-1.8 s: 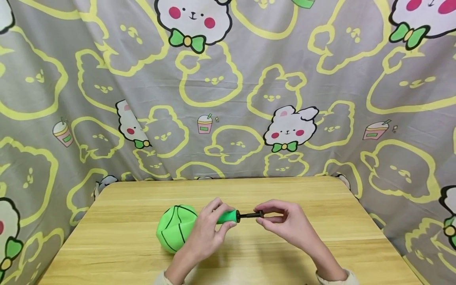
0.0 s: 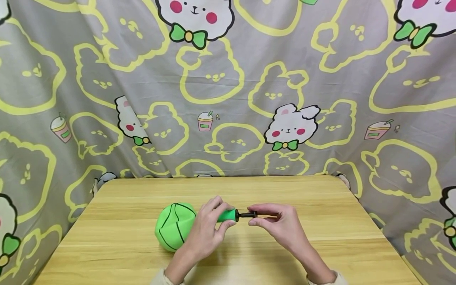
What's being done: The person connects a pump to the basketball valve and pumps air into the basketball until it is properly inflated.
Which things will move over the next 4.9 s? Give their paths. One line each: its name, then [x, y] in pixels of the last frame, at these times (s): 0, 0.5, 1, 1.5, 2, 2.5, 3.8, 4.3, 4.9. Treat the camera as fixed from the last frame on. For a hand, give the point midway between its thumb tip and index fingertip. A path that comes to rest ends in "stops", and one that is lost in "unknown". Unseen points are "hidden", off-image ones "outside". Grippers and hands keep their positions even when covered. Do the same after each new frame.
right hand: [250, 216] [245, 218] [256, 217] [274, 210] [275, 210] [262, 215] [250, 219] [265, 214] [276, 212]

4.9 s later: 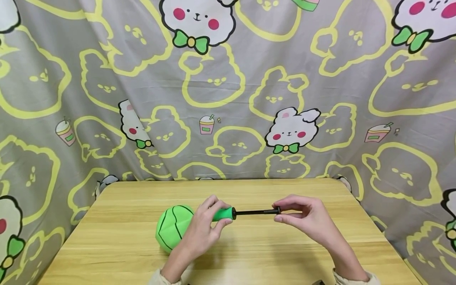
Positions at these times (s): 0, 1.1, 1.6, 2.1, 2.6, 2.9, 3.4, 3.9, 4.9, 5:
green and black hand pump: [227, 214] [231, 218] [234, 220] [235, 219] [231, 215] [230, 214] [229, 214] [231, 216] stops
left hand: [233, 217] [237, 222] [240, 225] [241, 225] [236, 219] [236, 218] [235, 218] [237, 220] stops
right hand: [277, 214] [253, 220] [247, 223] [256, 222] [272, 215] [280, 214] [275, 215] [259, 219] [250, 221] [253, 220]

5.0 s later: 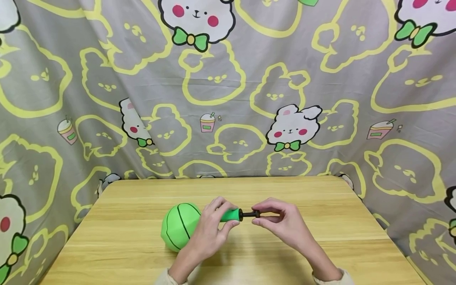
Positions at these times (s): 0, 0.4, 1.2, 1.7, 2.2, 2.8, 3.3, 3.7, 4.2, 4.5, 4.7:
right hand: [253, 217] [265, 212] [275, 208] [260, 213] [248, 218] [251, 218] [266, 213] [276, 210] [274, 210] [265, 212] [259, 214]

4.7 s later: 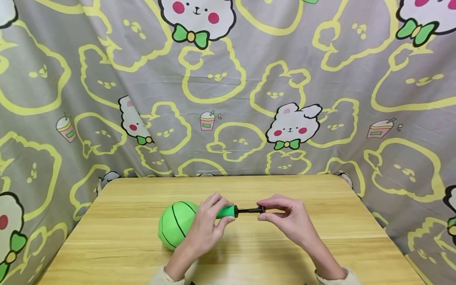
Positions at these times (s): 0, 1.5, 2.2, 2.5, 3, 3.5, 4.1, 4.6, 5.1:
right hand: [260, 212] [264, 213] [278, 209] [275, 209] [262, 212] [248, 216] [251, 218] [266, 214] [279, 211]

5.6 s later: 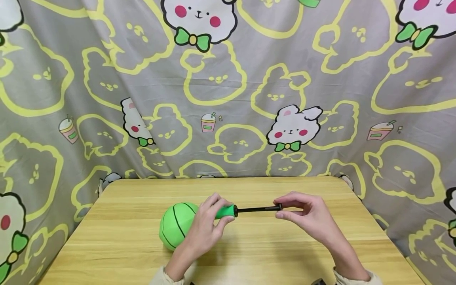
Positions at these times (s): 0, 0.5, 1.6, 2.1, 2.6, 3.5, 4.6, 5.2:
green and black hand pump: [229, 211] [230, 213] [235, 216] [232, 214] [227, 211] [229, 212] [234, 218] [236, 217]
left hand: [235, 215] [236, 216] [241, 222] [238, 219] [233, 215] [235, 215] [241, 223] [241, 221]
right hand: [278, 210] [269, 212] [249, 220] [261, 217] [274, 212] [272, 211] [248, 221] [262, 220]

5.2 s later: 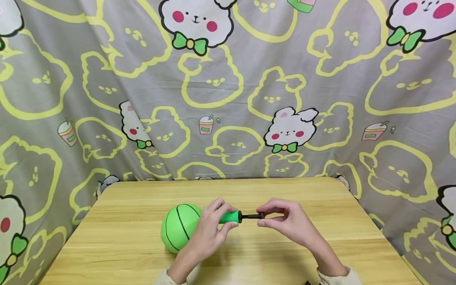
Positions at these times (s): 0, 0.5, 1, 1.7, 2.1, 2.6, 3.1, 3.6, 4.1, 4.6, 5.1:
green and black hand pump: [233, 217] [227, 211] [226, 210] [226, 212] [228, 214] [231, 215] [227, 212] [224, 209] [224, 209] [225, 211] [228, 213]
left hand: [238, 222] [233, 216] [231, 214] [232, 216] [235, 219] [236, 220] [233, 216] [229, 212] [229, 213] [231, 215] [234, 218]
right hand: [259, 219] [272, 213] [274, 209] [260, 212] [249, 216] [243, 217] [256, 211] [271, 206] [272, 207] [265, 210] [252, 214]

